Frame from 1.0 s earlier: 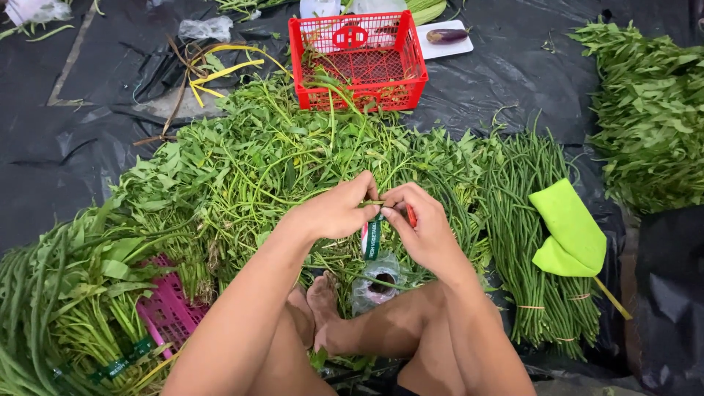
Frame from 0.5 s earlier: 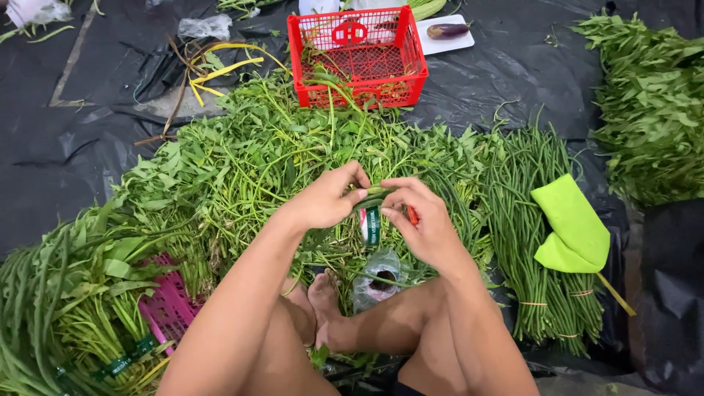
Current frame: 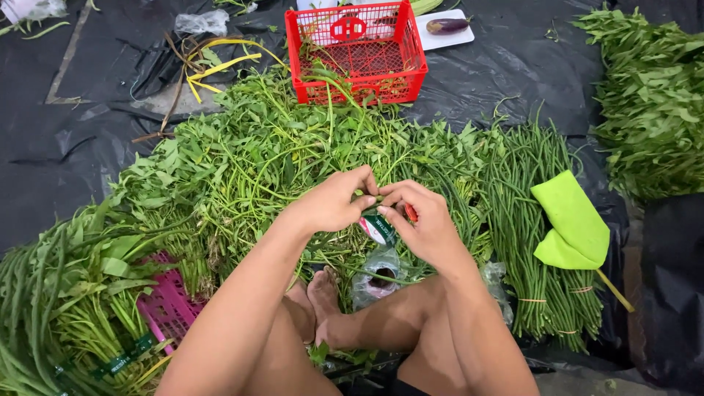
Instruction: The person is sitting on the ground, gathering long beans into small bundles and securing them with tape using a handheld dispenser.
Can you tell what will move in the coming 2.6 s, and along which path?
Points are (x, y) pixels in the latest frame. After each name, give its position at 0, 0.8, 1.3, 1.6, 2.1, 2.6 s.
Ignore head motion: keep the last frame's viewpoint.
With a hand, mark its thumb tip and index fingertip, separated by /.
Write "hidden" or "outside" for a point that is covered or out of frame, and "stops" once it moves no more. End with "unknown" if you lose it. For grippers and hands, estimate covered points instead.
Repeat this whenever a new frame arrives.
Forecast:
small bundle of long beans: (372, 202) (370, 198) (375, 204) (379, 203) (382, 183) (367, 171)
green printed tape: (378, 229) (383, 226) (386, 230) (386, 230) (396, 214) (382, 204)
red and pink utility knife: (410, 212) (419, 205) (425, 203) (426, 220) (436, 229) (408, 228)
left hand: (369, 198)/(370, 196) (371, 204)/(374, 196) (376, 216)/(382, 205) (381, 213)/(392, 200) (381, 194)/(386, 182) (367, 179)/(371, 163)
right hand: (382, 207)/(384, 206) (391, 199)/(390, 198) (391, 200)/(397, 178) (392, 188)/(408, 163) (438, 162)/(439, 158) (436, 161)/(409, 182)

